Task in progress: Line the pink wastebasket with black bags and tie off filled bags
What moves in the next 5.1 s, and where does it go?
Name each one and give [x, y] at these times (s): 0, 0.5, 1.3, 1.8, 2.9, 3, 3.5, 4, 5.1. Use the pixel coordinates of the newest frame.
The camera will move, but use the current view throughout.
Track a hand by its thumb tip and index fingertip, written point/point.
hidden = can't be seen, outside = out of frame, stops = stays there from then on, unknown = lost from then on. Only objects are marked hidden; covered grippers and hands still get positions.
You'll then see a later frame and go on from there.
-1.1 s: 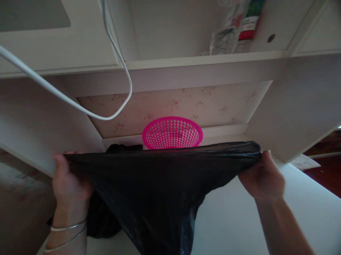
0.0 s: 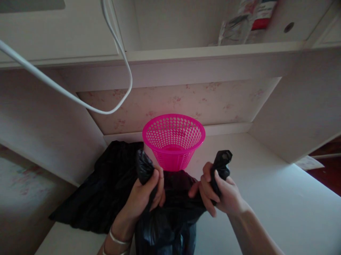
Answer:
filled black trash bag: [172, 209] [177, 214] [179, 225] [178, 224] [176, 225] [179, 225] [181, 220] [181, 225] [179, 214]
left hand: [157, 169]/[161, 178] [177, 181]/[167, 179] [198, 241]/[192, 222] [175, 191]/[175, 191] [172, 210]/[186, 212] [175, 215]/[190, 216] [175, 225]/[194, 220] [178, 216]/[186, 212] [170, 238]/[179, 244]
right hand: [212, 170]/[207, 184] [190, 190]/[182, 168] [183, 187]/[178, 191] [198, 173]/[198, 172] [186, 204]/[175, 187] [185, 203]/[175, 175] [188, 199]/[178, 179] [187, 217]/[179, 179] [196, 165]/[195, 169]

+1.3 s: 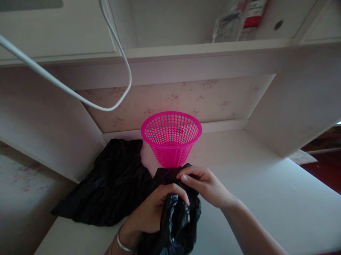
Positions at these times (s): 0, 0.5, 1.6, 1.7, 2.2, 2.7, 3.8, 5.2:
filled black trash bag: [176, 212] [175, 211] [174, 214] [176, 214] [178, 210] [178, 214] [177, 205] [196, 206]
left hand: [193, 223]/[187, 208] [172, 182]/[173, 183] [170, 200]/[183, 201] [173, 204]/[187, 204] [173, 213]/[190, 208] [175, 205]/[183, 200] [168, 226]/[177, 231] [172, 185]/[179, 174]
right hand: [180, 177]/[175, 182] [194, 163]/[193, 163] [184, 195]/[173, 179] [182, 194]/[173, 168] [185, 190]/[176, 172] [184, 206]/[176, 172] [194, 159]/[192, 163] [201, 182]/[199, 190]

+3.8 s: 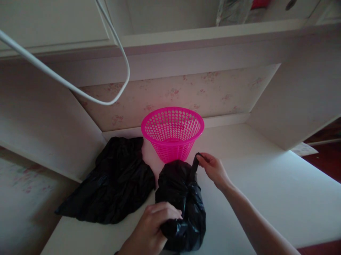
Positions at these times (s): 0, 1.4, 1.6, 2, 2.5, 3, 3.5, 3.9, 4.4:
filled black trash bag: [181, 201] [201, 202] [230, 193] [242, 162] [235, 152] stops
empty black trash bag: [113, 185] [113, 185] [113, 185] [113, 185] [113, 185] [113, 185] [126, 183] [134, 192] [148, 196]
left hand: [173, 223]/[182, 228] [176, 182]/[182, 171] [167, 178]/[172, 183] [168, 188]/[171, 197] [167, 189]/[170, 200] [121, 175]/[121, 175] [112, 185]/[107, 182] [123, 195]/[126, 193] [140, 202]/[140, 198]
right hand: [196, 155]/[195, 159] [205, 178]/[203, 186] [226, 169]/[223, 175] [243, 141]/[252, 154] [235, 134]/[237, 139] [254, 157]/[262, 151] [187, 180]/[184, 179] [165, 181]/[161, 174] [170, 188]/[166, 190]

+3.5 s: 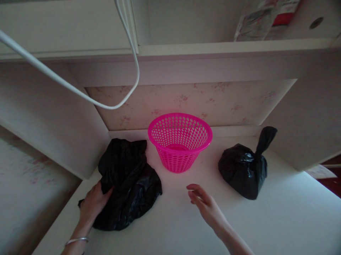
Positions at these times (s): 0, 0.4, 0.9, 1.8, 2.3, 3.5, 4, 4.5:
pink plastic wastebasket: [179, 142] [179, 142] [179, 142] [179, 142] [179, 142] [179, 142] [181, 153] [201, 214]
empty black trash bag: [127, 186] [133, 198] [147, 204] [127, 203] [136, 205] [139, 210] [141, 206] hidden
left hand: [113, 186]/[108, 182] [123, 198]/[126, 197] [139, 209]/[140, 203] [136, 232]/[136, 222] [111, 229]/[111, 207] [127, 201]/[124, 199] unknown
right hand: [190, 192]/[187, 190] [166, 189]/[163, 181] [171, 197]/[167, 199] [155, 221]/[141, 232] outside/[169, 230] [185, 163]/[184, 148] [198, 176]/[190, 167] [258, 199]/[210, 148]

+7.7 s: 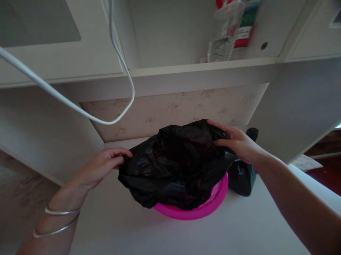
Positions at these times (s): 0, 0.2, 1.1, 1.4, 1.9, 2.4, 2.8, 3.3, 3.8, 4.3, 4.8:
pink plastic wastebasket: [192, 210] [192, 210] [185, 200] [187, 209] [187, 209] [187, 209] hidden hidden hidden hidden hidden
empty black trash bag: [178, 165] [176, 160] [177, 161] [178, 163] [180, 168] [181, 176] [180, 180] [180, 175] [178, 176] [174, 176] [174, 187]
left hand: [129, 161]/[135, 156] [135, 158]/[139, 147] [148, 164]/[151, 157] [133, 163]/[136, 158] [134, 184]/[137, 174] [133, 213]/[136, 218] [142, 209]/[144, 219] [140, 204]/[155, 203] [151, 188]/[146, 200] [178, 234]/[181, 219] [143, 190]/[143, 201]
right hand: [212, 144]/[206, 122] [211, 142]/[204, 123] [209, 142]/[200, 138] unknown

